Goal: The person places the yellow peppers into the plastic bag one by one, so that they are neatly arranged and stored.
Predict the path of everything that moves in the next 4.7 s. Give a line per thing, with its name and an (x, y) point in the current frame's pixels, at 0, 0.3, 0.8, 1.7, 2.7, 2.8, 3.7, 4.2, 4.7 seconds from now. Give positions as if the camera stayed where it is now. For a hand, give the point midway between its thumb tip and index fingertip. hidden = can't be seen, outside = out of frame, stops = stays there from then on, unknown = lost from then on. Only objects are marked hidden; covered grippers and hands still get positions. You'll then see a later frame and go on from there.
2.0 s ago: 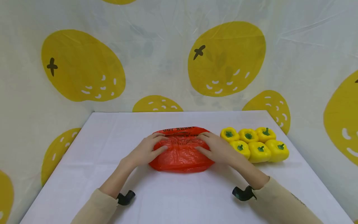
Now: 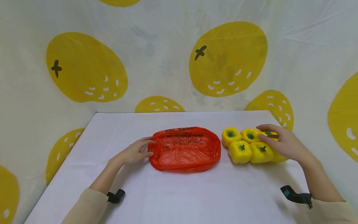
yellow bell pepper: (279, 154) (279, 154) (279, 154) (279, 154) (284, 150) (285, 149) (289, 137) (276, 129) (255, 125)
right hand: (263, 133) (271, 135) (282, 136) (286, 146) (292, 148) (293, 147) (297, 135) (285, 126) (263, 123)

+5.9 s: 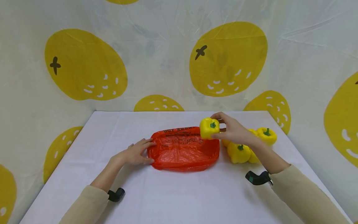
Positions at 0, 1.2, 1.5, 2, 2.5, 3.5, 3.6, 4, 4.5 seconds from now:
yellow bell pepper: (209, 128) (186, 135) (181, 135) (174, 135) (168, 136) stops
right hand: (215, 127) (189, 134) (184, 134) (177, 134) (172, 134) (180, 134) (182, 135) (194, 136) (217, 133)

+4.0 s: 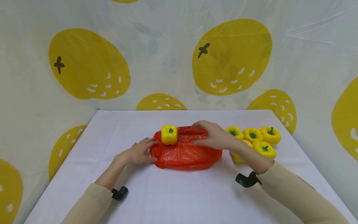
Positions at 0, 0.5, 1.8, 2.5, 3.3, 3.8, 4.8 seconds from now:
yellow bell pepper: (271, 136) (271, 136) (271, 136) (271, 136) (271, 135) (272, 133) (272, 123)
right hand: (197, 135) (220, 132) (267, 123) (274, 132) (272, 134) (275, 130) (277, 120)

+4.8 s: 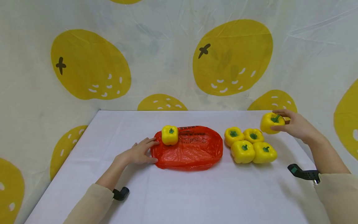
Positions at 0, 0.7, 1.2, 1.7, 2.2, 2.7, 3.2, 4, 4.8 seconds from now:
yellow bell pepper: (272, 123) (255, 117) (237, 119) (221, 124) (206, 133) (192, 142) (185, 147) (174, 151) (170, 150)
right hand: (277, 120) (259, 115) (240, 117) (224, 123) (208, 133) (194, 141) (186, 146) (175, 151) (171, 150)

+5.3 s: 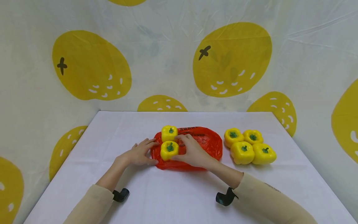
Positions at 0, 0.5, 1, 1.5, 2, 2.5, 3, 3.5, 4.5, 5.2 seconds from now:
right hand: (176, 149) (187, 146) (201, 142) (218, 143) (235, 142) (253, 141) (265, 143) (269, 147) (269, 153) (275, 150)

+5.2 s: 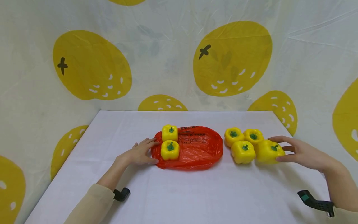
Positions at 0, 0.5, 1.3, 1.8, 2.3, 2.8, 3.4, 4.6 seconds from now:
yellow bell pepper: (270, 152) (272, 143) (256, 128) (238, 123) (220, 125) (207, 130) (195, 134) (186, 136)
right hand: (276, 150) (278, 141) (262, 126) (242, 121) (224, 124) (211, 128) (198, 131) (192, 134)

